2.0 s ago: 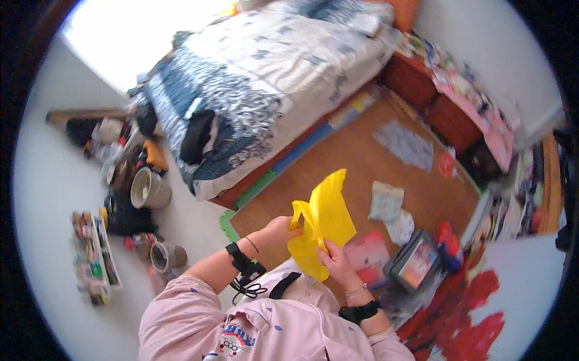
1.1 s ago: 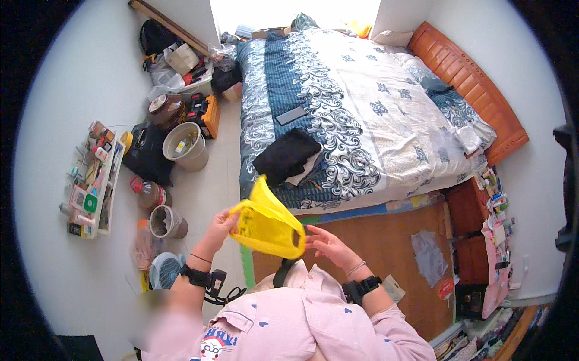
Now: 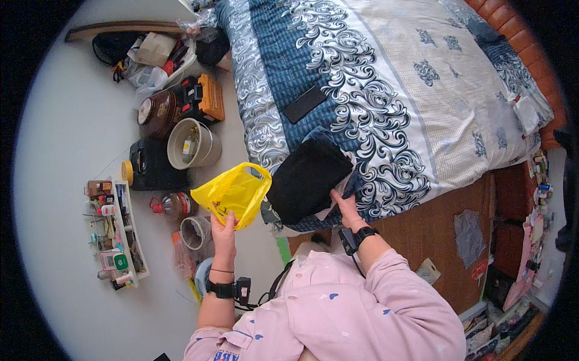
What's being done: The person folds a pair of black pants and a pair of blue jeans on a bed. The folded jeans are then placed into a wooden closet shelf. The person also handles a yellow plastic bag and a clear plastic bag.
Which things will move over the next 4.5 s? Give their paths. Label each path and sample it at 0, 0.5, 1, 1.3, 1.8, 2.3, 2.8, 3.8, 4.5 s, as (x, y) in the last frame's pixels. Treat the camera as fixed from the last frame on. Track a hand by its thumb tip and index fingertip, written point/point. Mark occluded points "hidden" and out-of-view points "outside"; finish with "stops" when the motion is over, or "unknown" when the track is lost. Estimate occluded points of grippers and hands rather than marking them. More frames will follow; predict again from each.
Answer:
yellow plastic bag: (233, 193) (236, 174) (244, 163) (256, 148) (285, 126) (323, 131) (318, 118) stops
black pants: (308, 180) (305, 177) (305, 174) (320, 178) (400, 163) (400, 168) (405, 164) (370, 166) (369, 160)
blue jeans: (321, 137) (320, 137) (320, 134) (326, 130) (378, 143) (385, 129) (392, 125) stops
light grey bra: (340, 187) (337, 191) (322, 206) (346, 207) hidden hidden hidden (413, 140) (413, 140)
left hand: (231, 212)/(222, 202) (232, 191)/(225, 180) (238, 177)/(231, 164) (248, 163)/(242, 149) (307, 136)/(299, 128) (337, 138)/(334, 138) (385, 183)/(378, 174) (326, 169)/(320, 165) (378, 184)/(369, 165)
right hand: (331, 191)/(342, 189) (314, 194)/(345, 193) (328, 178)/(332, 181) (346, 179)/(347, 177) (423, 163)/(434, 156) (409, 175)/(421, 166) (407, 184)/(419, 174) (401, 179)/(402, 171) (406, 183)/(408, 172)

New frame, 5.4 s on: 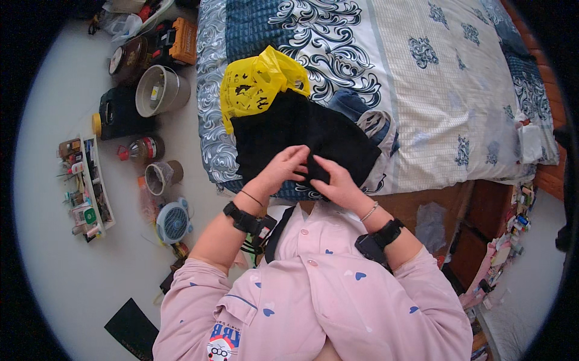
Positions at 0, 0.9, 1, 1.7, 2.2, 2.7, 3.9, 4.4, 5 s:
black pants: (302, 137) (303, 138) (303, 139) (303, 146) (296, 144) (287, 143) (290, 144) (301, 144) (306, 147)
left hand: (305, 150)/(308, 151) (316, 171)/(313, 166) (318, 176)/(315, 170) (283, 153)/(283, 153) (324, 159)/(328, 154) (332, 145)/(328, 148) (346, 151)/(340, 155) (315, 154)/(315, 155) (253, 139)/(241, 143)
right hand: (314, 182)/(315, 156) (303, 160)/(303, 156) (313, 174)/(314, 158) (339, 147)/(335, 140) (338, 141)/(342, 133) (334, 138)/(327, 140) (353, 141)/(342, 131) (362, 167)/(374, 146) (367, 172)/(380, 166)

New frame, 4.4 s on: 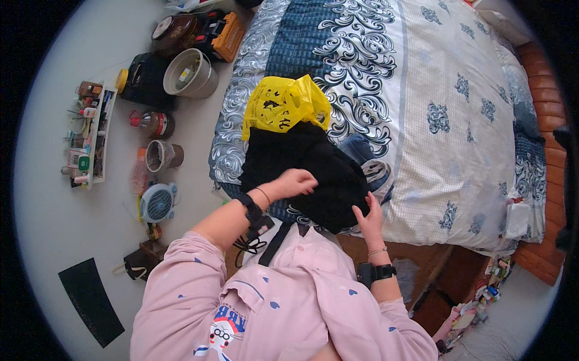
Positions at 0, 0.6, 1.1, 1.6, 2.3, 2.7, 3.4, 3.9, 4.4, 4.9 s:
black pants: (306, 171) (310, 177) (311, 177) (316, 178) (326, 181) (328, 184) (325, 184) (332, 184) (331, 190) (333, 190)
left hand: (316, 184)/(316, 185) (263, 153)/(250, 153) (266, 163)/(253, 157) (285, 167)/(280, 161) (351, 212)/(357, 191) (302, 166)/(296, 156) (314, 170)/(304, 160) (354, 217)/(358, 201) (309, 178)/(297, 162) (315, 181)/(310, 170)
right hand: (354, 208)/(369, 192) (357, 214)/(370, 211) (356, 212)/(366, 209) (353, 211)/(365, 207) (366, 215)/(367, 211) (360, 214)/(374, 211) (354, 208)/(364, 205) (363, 209)/(364, 205) (350, 214)/(356, 207) (344, 214)/(358, 205)

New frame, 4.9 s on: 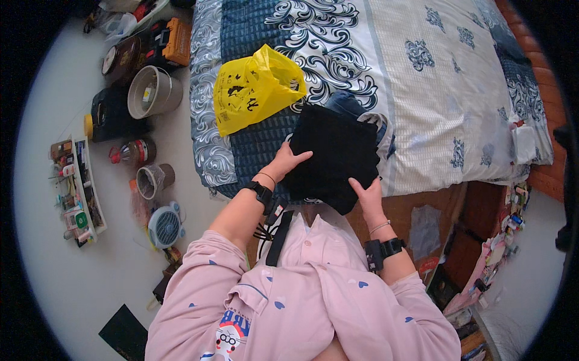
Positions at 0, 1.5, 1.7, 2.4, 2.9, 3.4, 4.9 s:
black pants: (331, 157) (282, 145) (314, 137) stops
blue jeans: (346, 105) (346, 105) (346, 105) (346, 105) (346, 105) (347, 144) (338, 141)
light grey bra: (376, 126) (351, 156) (350, 156) (285, 173) (258, 142) stops
left hand: (309, 154)/(301, 143) (257, 150)/(242, 133) (266, 149)/(257, 131) (278, 171)/(283, 163) (264, 169)/(257, 138) (267, 170)/(270, 145) (283, 116)/(288, 113)
right hand: (350, 180)/(362, 166) (351, 175)/(383, 157) (347, 174)/(378, 157) (278, 196)/(275, 172) (357, 172)/(364, 164) (360, 172)/(371, 170) (391, 160)/(388, 151)

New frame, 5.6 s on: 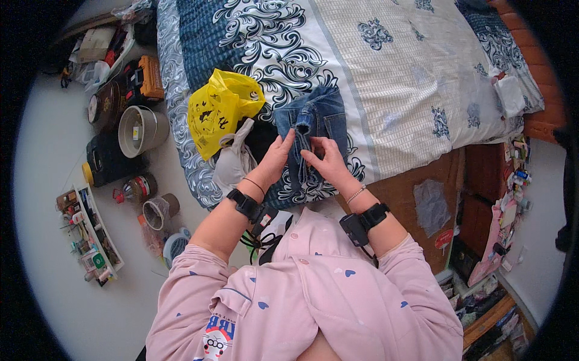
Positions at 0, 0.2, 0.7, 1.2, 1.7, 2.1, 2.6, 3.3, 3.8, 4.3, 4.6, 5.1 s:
blue jeans: (312, 131) (313, 130) (319, 131) (322, 134) (320, 148) (308, 145) (310, 145) (303, 150) (297, 135) (296, 140) (301, 140) (311, 138)
left hand: (293, 131)/(297, 135) (311, 143)/(308, 132) (324, 151)/(312, 126) (306, 144)/(301, 131) (243, 146)/(247, 140) (240, 155)/(237, 146) (262, 155)/(262, 138) (314, 123)/(314, 121) (338, 143)/(333, 137) (356, 162)/(353, 154) (353, 164)/(349, 157) (340, 145)/(340, 135)
right hand: (302, 155)/(313, 140) (310, 157)/(319, 140) (339, 151)/(334, 151) (354, 146)/(348, 145) (411, 144)/(409, 145) (368, 156)/(370, 151) (372, 161)/(380, 161) (334, 115)/(330, 118) (321, 149)/(315, 142) (320, 152)/(317, 143) (314, 149)/(313, 139) (324, 154)/(317, 147)

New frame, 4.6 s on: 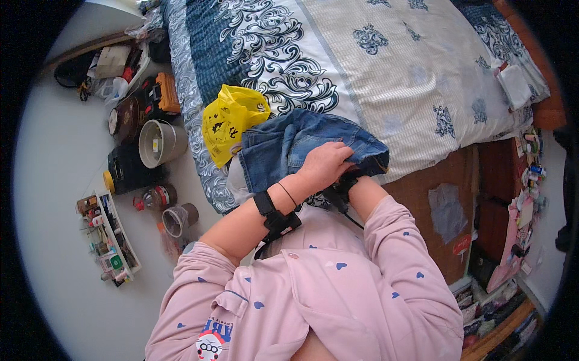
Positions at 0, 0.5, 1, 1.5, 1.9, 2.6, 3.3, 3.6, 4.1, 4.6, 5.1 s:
blue jeans: (303, 144) (309, 141) (312, 144) (306, 139) (301, 141) (305, 140) (312, 153) (312, 152) (316, 152) (338, 143) (347, 164)
left hand: (350, 164)/(346, 157) (338, 146)/(337, 137) (342, 145)/(338, 137) (342, 154)/(340, 145) (337, 158)/(336, 147) (342, 157)/(342, 145) (254, 166)/(237, 156) (260, 163)/(251, 157) (269, 159)/(270, 157) (346, 173)/(347, 148) (315, 175)/(315, 167)
right hand: (320, 154)/(319, 145) (326, 157)/(320, 151) (357, 163)/(354, 159) (336, 168)/(329, 158) (326, 162)/(323, 151) (342, 169)/(337, 159) (377, 161)/(383, 156) (374, 157)/(375, 154) (375, 161)/(375, 158) (360, 158)/(348, 155) (362, 173)/(360, 167)

